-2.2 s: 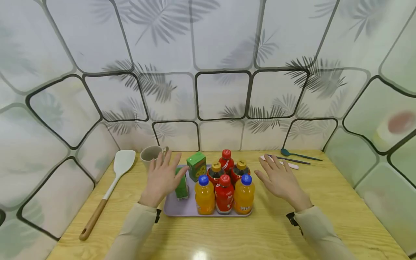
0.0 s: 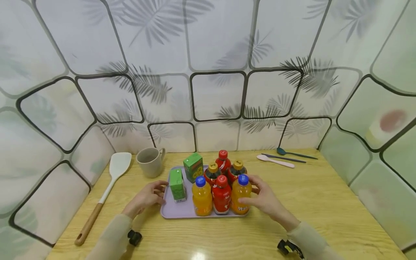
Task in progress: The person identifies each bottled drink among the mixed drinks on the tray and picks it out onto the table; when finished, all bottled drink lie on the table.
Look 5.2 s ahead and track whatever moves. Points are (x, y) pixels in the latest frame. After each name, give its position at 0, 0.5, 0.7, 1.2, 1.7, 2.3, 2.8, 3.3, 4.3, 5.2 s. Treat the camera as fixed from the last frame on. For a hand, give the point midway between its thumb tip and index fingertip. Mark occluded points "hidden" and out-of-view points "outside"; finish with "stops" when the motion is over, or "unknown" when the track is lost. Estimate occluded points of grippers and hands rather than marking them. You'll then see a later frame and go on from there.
orange drink bottle with blue cap: (241, 196) (241, 196) (241, 196) (247, 192) (259, 183) (277, 176) (286, 174) (300, 172) (311, 164) (313, 164)
right hand: (239, 186) (239, 186) (240, 186) (247, 181) (260, 173) (278, 166) (289, 162) (303, 162) (314, 152) (315, 152)

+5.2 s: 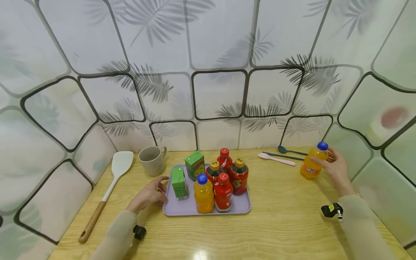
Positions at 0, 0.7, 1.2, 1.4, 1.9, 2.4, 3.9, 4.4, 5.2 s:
red-labelled dark tea bottle with yellow cap: (239, 177) (239, 177) (239, 177) (239, 177) (239, 177) (239, 177) (242, 176) (251, 173) (272, 176)
right hand: (316, 150) (318, 153) (289, 156) (281, 158) (259, 163) (247, 168) (241, 167) (251, 164) (273, 166)

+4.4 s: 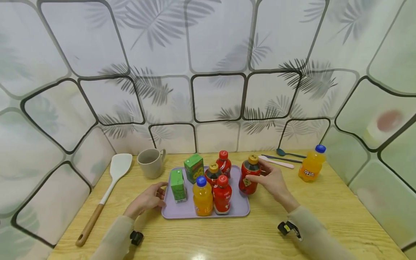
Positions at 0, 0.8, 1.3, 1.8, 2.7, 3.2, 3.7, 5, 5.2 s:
red-labelled dark tea bottle with yellow cap: (250, 176) (271, 178) (285, 180) (300, 180) (315, 181) (322, 180) (326, 179) stops
right hand: (250, 166) (271, 168) (286, 169) (303, 169) (318, 170) (324, 169) (328, 167) (332, 168) (333, 167)

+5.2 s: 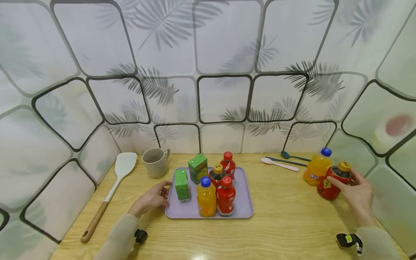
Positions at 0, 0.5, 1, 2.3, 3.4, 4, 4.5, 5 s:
right hand: (338, 171) (345, 172) (321, 173) (258, 179) (237, 166) (230, 160) (226, 162) (227, 164)

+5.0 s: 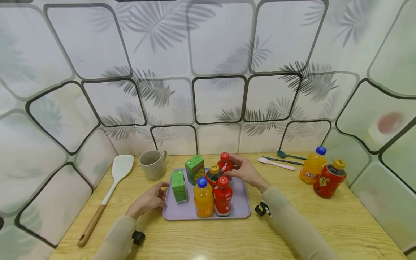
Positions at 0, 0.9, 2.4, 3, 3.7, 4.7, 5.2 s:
red and white bottle with red cap: (225, 165) (238, 171) (287, 181) (303, 183) (319, 188) (339, 198) (343, 195)
right hand: (223, 164) (237, 166) (290, 171) (308, 172) (322, 178) (343, 186) (348, 185)

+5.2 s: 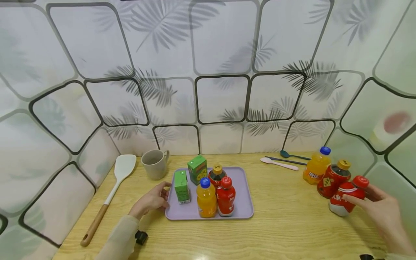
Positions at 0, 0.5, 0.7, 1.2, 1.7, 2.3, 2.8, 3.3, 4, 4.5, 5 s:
right hand: (353, 186) (354, 183) (355, 183) (360, 182) (361, 182) (369, 182) (347, 178) (318, 176) (290, 176) (273, 178) (259, 181)

